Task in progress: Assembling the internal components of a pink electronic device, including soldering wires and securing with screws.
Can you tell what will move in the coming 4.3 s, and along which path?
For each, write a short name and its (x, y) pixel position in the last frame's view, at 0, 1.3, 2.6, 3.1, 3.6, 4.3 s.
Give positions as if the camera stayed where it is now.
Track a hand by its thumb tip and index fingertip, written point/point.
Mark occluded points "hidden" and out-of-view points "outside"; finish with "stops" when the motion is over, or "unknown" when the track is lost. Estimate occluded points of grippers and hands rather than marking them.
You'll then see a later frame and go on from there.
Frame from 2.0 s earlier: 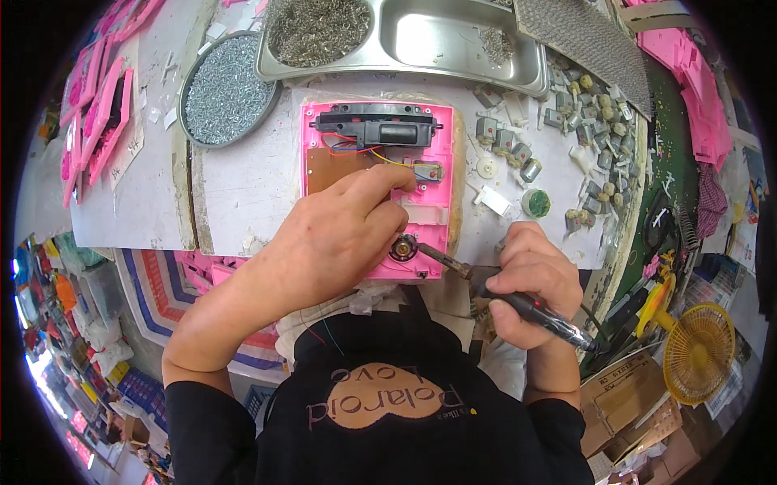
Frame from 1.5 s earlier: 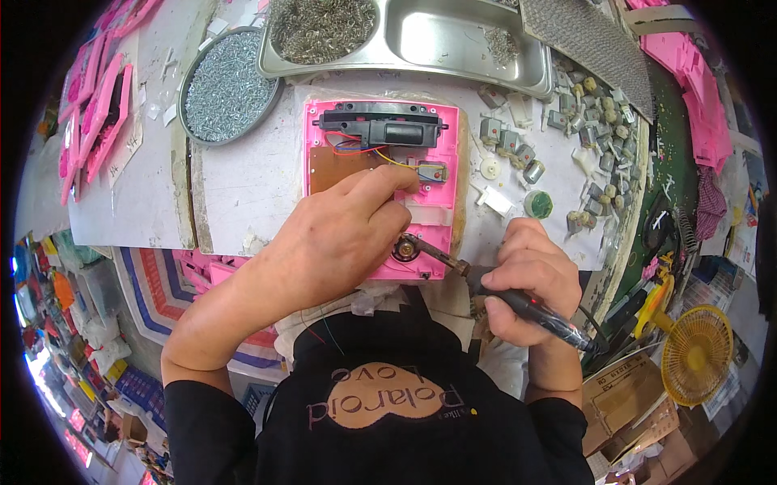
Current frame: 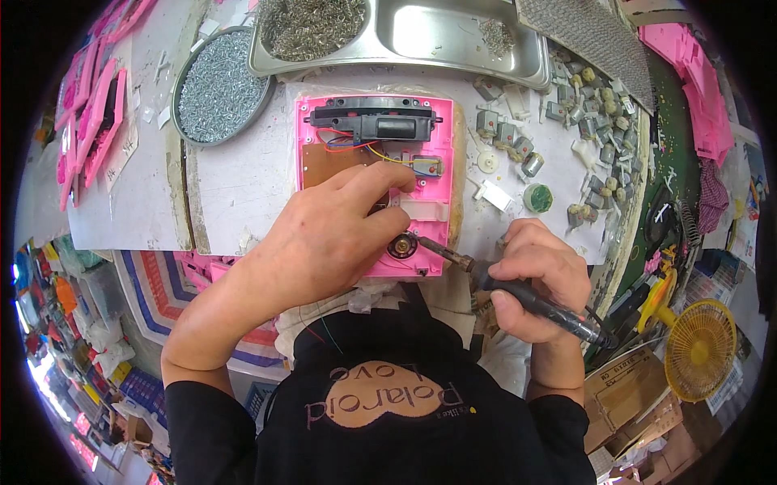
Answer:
black soldering iron: (515, 291) (691, 279) (688, 232) stops
left hand: (384, 232)/(396, 223) (370, 227)/(378, 219) (395, 197)/(418, 169) (395, 194)/(408, 172) (401, 174)/(421, 158) (412, 175)/(421, 156)
right hand: (491, 296)/(498, 269) (696, 271)/(695, 270) (447, 177)/(464, 172) (448, 171)/(462, 172) (430, 176)/(444, 174) (652, 32)/(653, 39)

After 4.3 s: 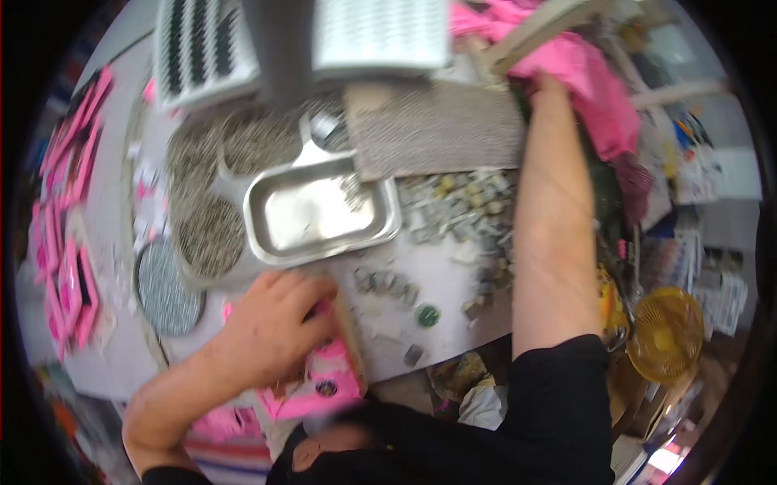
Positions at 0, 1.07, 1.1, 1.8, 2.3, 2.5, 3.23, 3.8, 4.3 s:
pink plastic back cover: hidden (286, 316) (291, 323) (302, 340) (310, 338) (312, 336) (294, 355) stops
left hand: (316, 344)/(318, 328) (252, 352)/(236, 283) (251, 350)/(229, 284) (273, 368)/(238, 333) (285, 387)/(255, 351) (248, 369)/(240, 345) (169, 290)/(167, 289) (173, 294)/(175, 290) (228, 339)/(229, 331)
right hand: (534, 60)/(537, 66) (362, 345)/(369, 285) (356, 358)/(364, 297) (339, 373)/(320, 338) (368, 373)/(332, 337) (380, 376)/(338, 333) (180, 267)/(182, 259) (160, 260)/(163, 247) (325, 281)/(327, 272)

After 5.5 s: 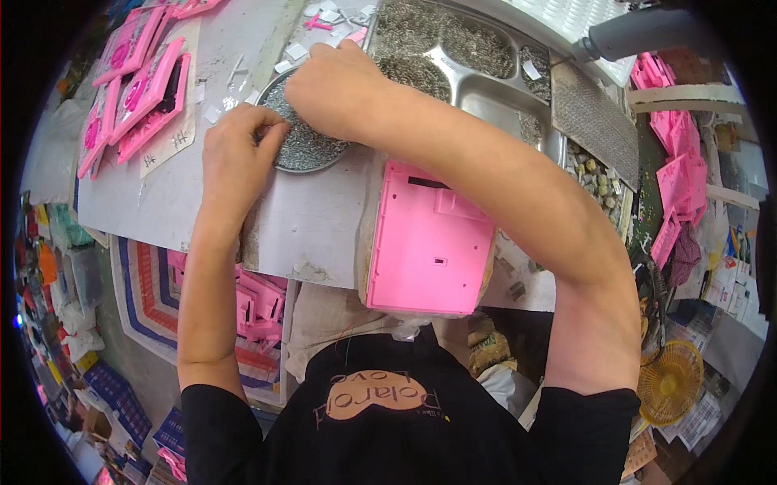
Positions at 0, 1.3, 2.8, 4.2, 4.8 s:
gray electric screwdriver: (640, 33) hidden (633, 363) (554, 404) (614, 332)
left hand: (285, 126)/(276, 127) (448, 295)/(455, 282) (434, 307)/(438, 297) (421, 281)/(413, 282) (427, 284)/(413, 287)
right hand: (311, 106)/(315, 106) (508, 242)/(515, 226) (575, 416)/(594, 351) (478, 385)/(499, 365) (521, 314)/(538, 300)

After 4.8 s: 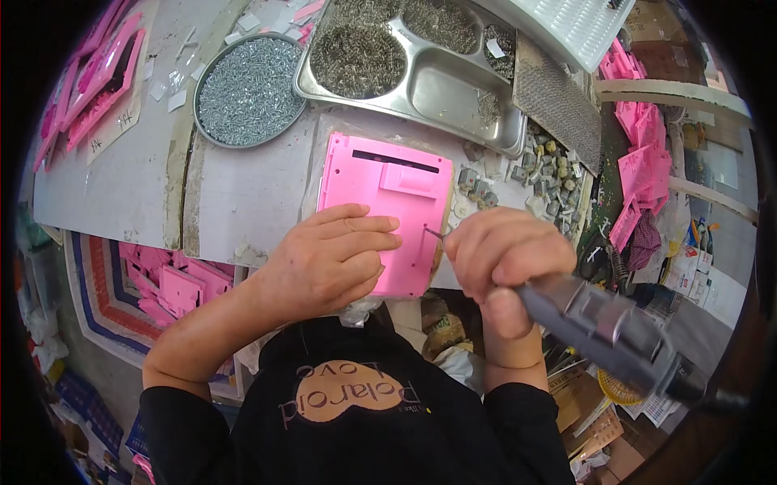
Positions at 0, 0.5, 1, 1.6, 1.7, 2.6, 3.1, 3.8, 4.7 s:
gray electric screwdriver: (580, 315) (604, 187) (647, 246) (512, 93) (503, 86) (472, 128) (477, 264) (397, 352) (415, 398)
left hand: (374, 266)/(359, 270) (373, 272)/(358, 273) (377, 256)/(385, 246) (245, 110)/(240, 90) (245, 113)/(244, 98) (317, 200)/(313, 190) (311, 213)/(307, 201) (277, 136)/(258, 137) (323, 270)/(348, 244)
right hand: (478, 298)/(496, 282) (518, 179)/(530, 158) (603, 309)/(616, 233) (436, 125)/(435, 64) (390, 97)/(407, 56) (318, 157)/(350, 120) (359, 314)/(372, 215) (270, 304)/(290, 288) (306, 384)/(315, 352)

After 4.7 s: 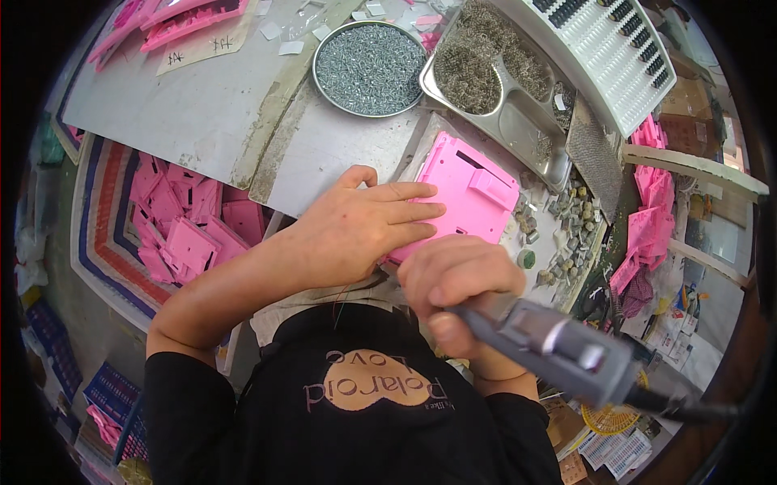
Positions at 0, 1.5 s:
gray electric screwdriver: (528, 336) (634, 333)
left hand: (395, 247)/(424, 229) (469, 196)/(485, 171)
right hand: (419, 329)/(438, 298) (592, 320)/(598, 287)

